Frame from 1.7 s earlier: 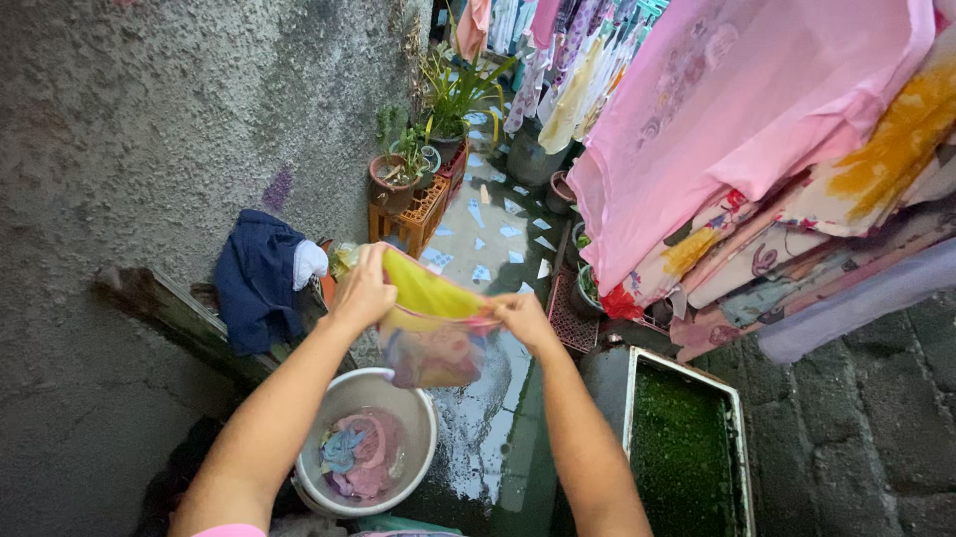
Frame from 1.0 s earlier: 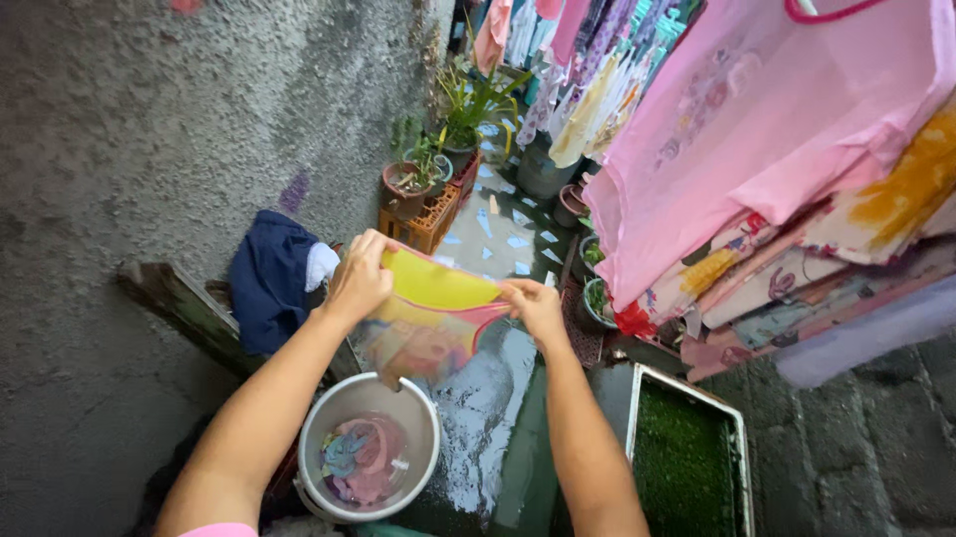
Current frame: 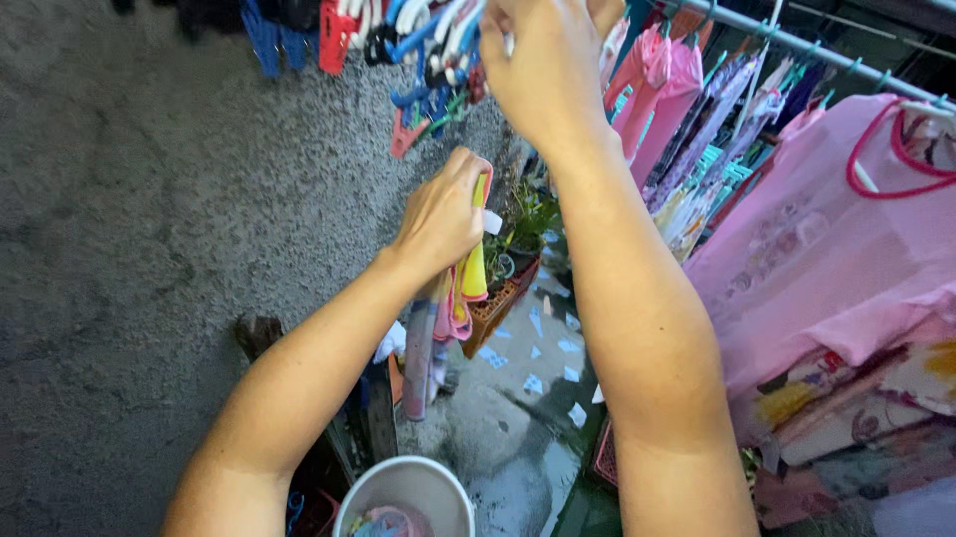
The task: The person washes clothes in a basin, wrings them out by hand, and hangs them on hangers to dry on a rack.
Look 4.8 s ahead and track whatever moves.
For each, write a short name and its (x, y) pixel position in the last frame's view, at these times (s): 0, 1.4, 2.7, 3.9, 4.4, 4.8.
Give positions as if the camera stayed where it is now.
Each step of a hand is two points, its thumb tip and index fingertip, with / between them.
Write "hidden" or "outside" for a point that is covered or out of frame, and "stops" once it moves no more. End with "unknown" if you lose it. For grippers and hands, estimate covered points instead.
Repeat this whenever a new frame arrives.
yellow and pink Peppa Pig tank top: (445, 298) (467, 301) (435, 399) (460, 437) (476, 446) (477, 446)
dusty pink plastic hanger: hidden hidden (534, 389) (550, 398) (494, 414) (489, 410)
left hand: (472, 203)/(485, 170) (512, 215)/(514, 183) (466, 364)/(479, 342) (497, 391)/(472, 391) (450, 404)/(430, 411) (440, 403)/(419, 411)

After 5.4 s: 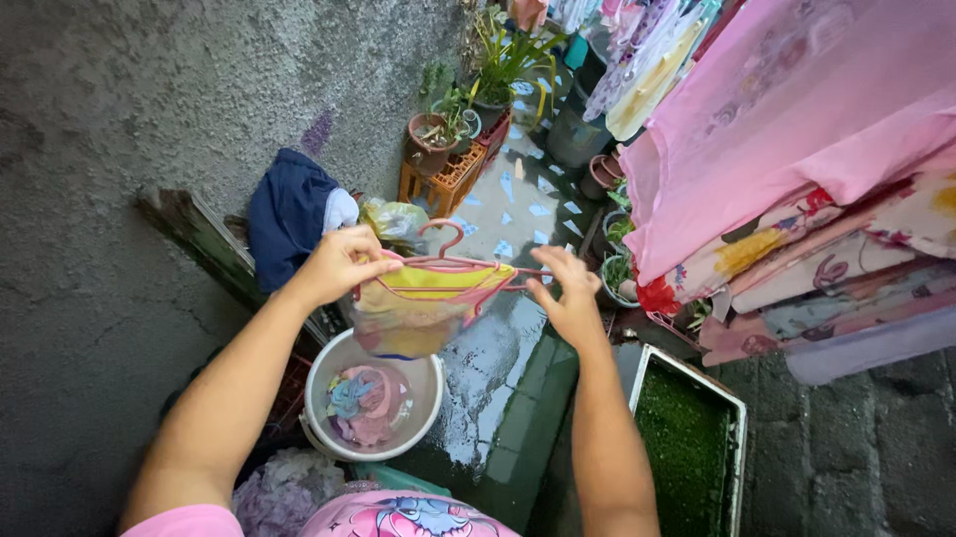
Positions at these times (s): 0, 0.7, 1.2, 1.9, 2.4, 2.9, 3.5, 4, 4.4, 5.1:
yellow and pink Peppa Pig tank top: (421, 304) (425, 301) (478, 232) (708, 67) (772, 115) (744, 144) stops
dusty pink plastic hanger: (451, 272) (452, 244) (498, 185) outside outside hidden hidden hidden hidden hidden
left hand: (396, 267)/(380, 272) (370, 208)/(371, 194) (509, 278)/(491, 208) (683, 169)/(772, 87) (680, 191)/(751, 135) (634, 258)/(658, 214) (400, 340)/(401, 322) (368, 406)/(374, 393) (371, 396)/(376, 391) (359, 414)/(342, 383)
right hand: (532, 284)/(536, 262) (542, 285)/(536, 275) (570, 253)/(566, 242) outside (941, 50)/outside (633, 219)/(673, 198) (414, 336)/(413, 333) (381, 397)/(381, 400) (374, 403)/(368, 407) (362, 382)/(360, 385)

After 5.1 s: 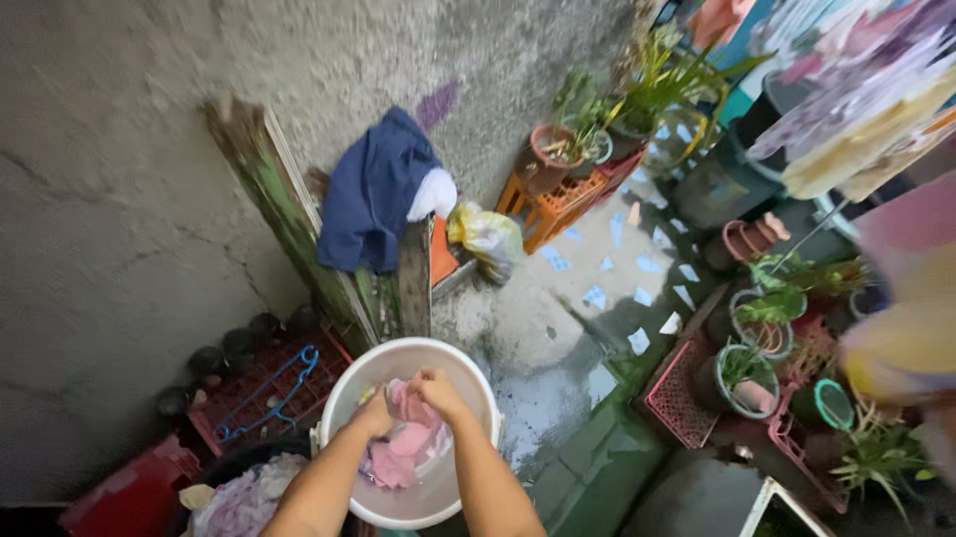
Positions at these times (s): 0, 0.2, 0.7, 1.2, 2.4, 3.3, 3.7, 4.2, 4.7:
pale blue and pink tank top: (406, 403) (415, 387) (499, 352) (582, 341) (816, 298) (779, 281) (767, 289) (738, 294) (737, 270)
left hand: (397, 418)/(389, 375) (416, 425)/(391, 358) (467, 356)/(462, 328) (548, 304)/(556, 304) (786, 300)/(755, 293) (741, 298)/(746, 243) (691, 275)/(687, 254) (693, 261)/(696, 242) (663, 193)/(657, 187)
right hand: (412, 381)/(410, 384) (428, 369)/(427, 370) (542, 349)/(531, 343) (599, 310)/(586, 304) (770, 289)/(723, 287) (731, 285)/(732, 275) (727, 276)/(741, 248) (709, 286)/(727, 259) (776, 269)/(769, 261)

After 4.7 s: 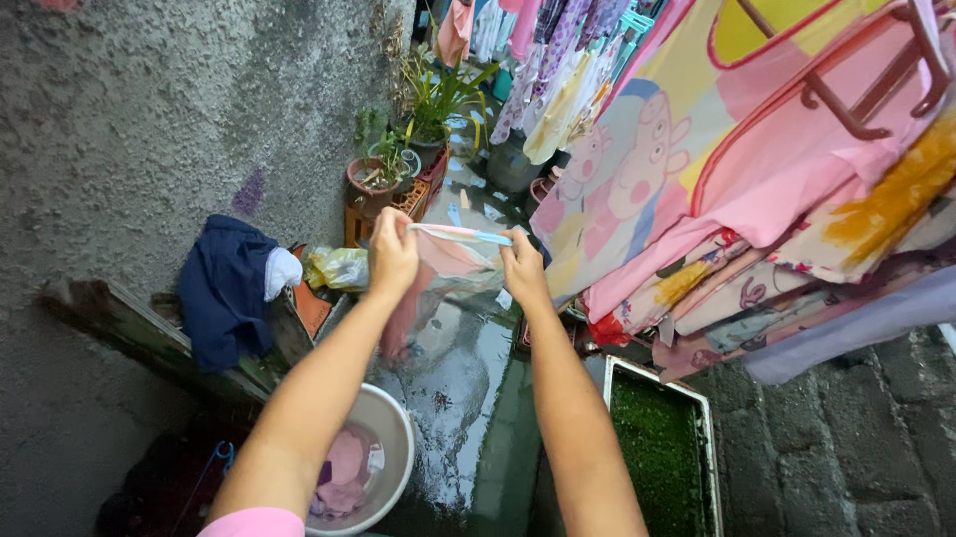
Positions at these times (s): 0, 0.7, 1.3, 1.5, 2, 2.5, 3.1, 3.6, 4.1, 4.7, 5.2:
pale blue and pink tank top: (445, 276) (422, 304) (418, 324) (422, 328) (416, 340) (407, 321) (394, 331) (391, 326) (397, 322) (382, 339) (359, 304)
left hand: (413, 228)/(407, 226) (402, 254)/(400, 244) (370, 277)/(358, 267) (372, 280)/(371, 273) (342, 302)/(351, 300) (330, 301)/(340, 285) (331, 287)/(333, 264) (328, 283)/(330, 258) (316, 279)/(329, 268) (305, 271)/(313, 257) (280, 249)/(298, 239)
right hand: (504, 244)/(502, 239) (450, 290)/(446, 269) (473, 329)/(473, 316) (487, 311)/(486, 311) (485, 297)/(478, 291) (478, 295)/(479, 296) (443, 308)/(433, 329) (449, 322)/(446, 337) (469, 280)/(458, 289) (451, 294)/(445, 299) (441, 254)/(446, 248)

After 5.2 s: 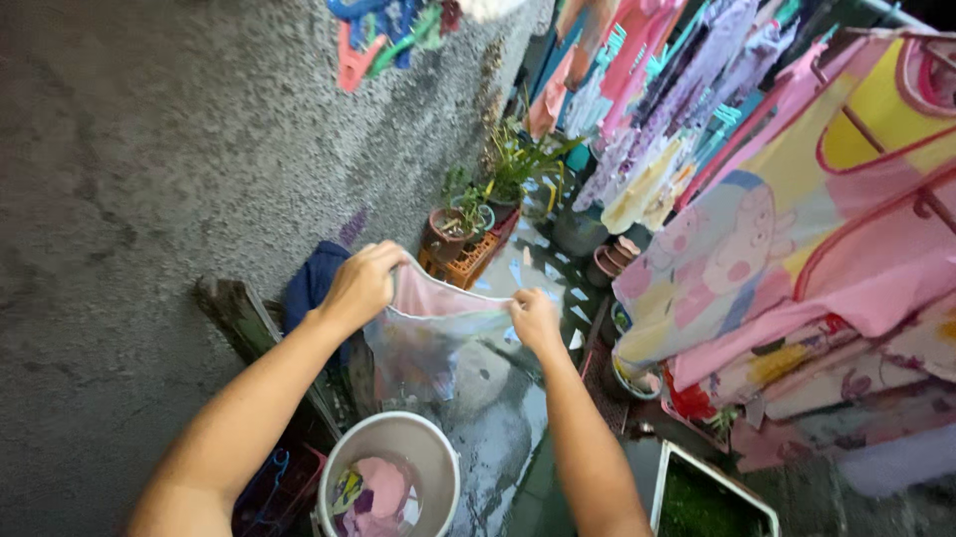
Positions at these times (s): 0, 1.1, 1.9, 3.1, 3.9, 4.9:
pale blue and pink tank top: (433, 331) (420, 272) (407, 278) (417, 315) (419, 386) (432, 381)
coral red plastic hanger: hidden hidden hidden (531, 282) (511, 334) (501, 308)
left hand: (383, 270)/(398, 265) (429, 141)/(435, 126) (449, 138)/(457, 124) (430, 262)/(434, 250) (450, 320)/(442, 308) (443, 306)/(433, 306)
right hand: (511, 298)/(515, 293) outside outside (619, 347)/(620, 322) (585, 358)/(579, 342) (485, 378)/(490, 372)

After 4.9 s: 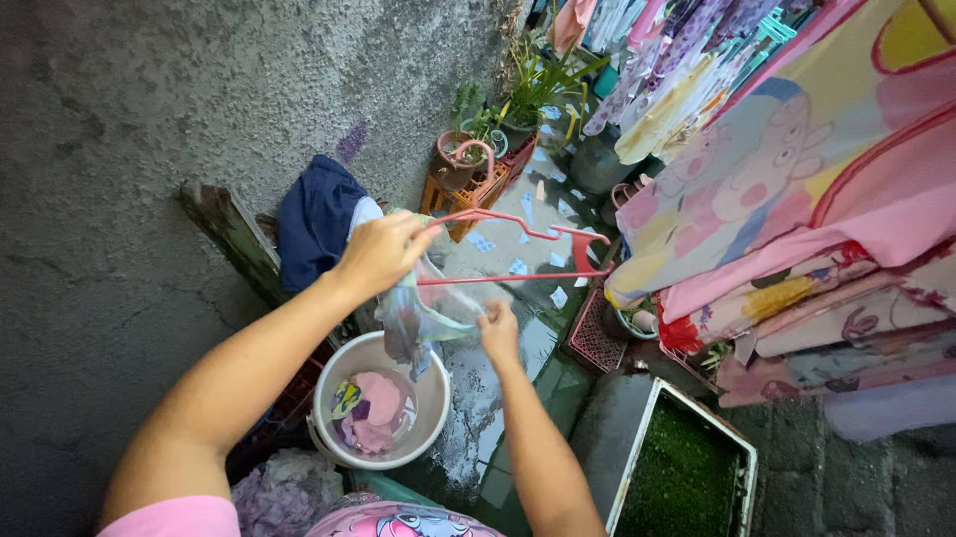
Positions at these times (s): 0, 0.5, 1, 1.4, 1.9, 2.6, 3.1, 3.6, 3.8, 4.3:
pale blue and pink tank top: (426, 313) (438, 319) (450, 306) (456, 298) (448, 300) (435, 308) (447, 299) (430, 277) (425, 292) (441, 269)
coral red plastic hanger: (500, 243) (462, 261) (453, 262) (457, 256) (470, 261) (473, 252) (464, 253) (447, 242) (441, 246) (460, 227)
left hand: (437, 235)/(428, 235) (399, 250)/(382, 252) (387, 248)/(370, 253) (408, 254)/(388, 258) (423, 248)/(403, 248) (431, 235)/(413, 232) (431, 236)/(421, 220) (476, 285)/(475, 286) (475, 279)/(474, 277) (479, 284)/(482, 275)
right hand: (482, 315)/(488, 310) (537, 300)/(534, 298) (551, 282)/(545, 276) (537, 280)/(531, 261) (531, 283)/(534, 269) (550, 285)/(546, 272) (531, 297)/(526, 290) (504, 300)/(503, 292) (498, 302)/(499, 295) (511, 296)/(507, 289)

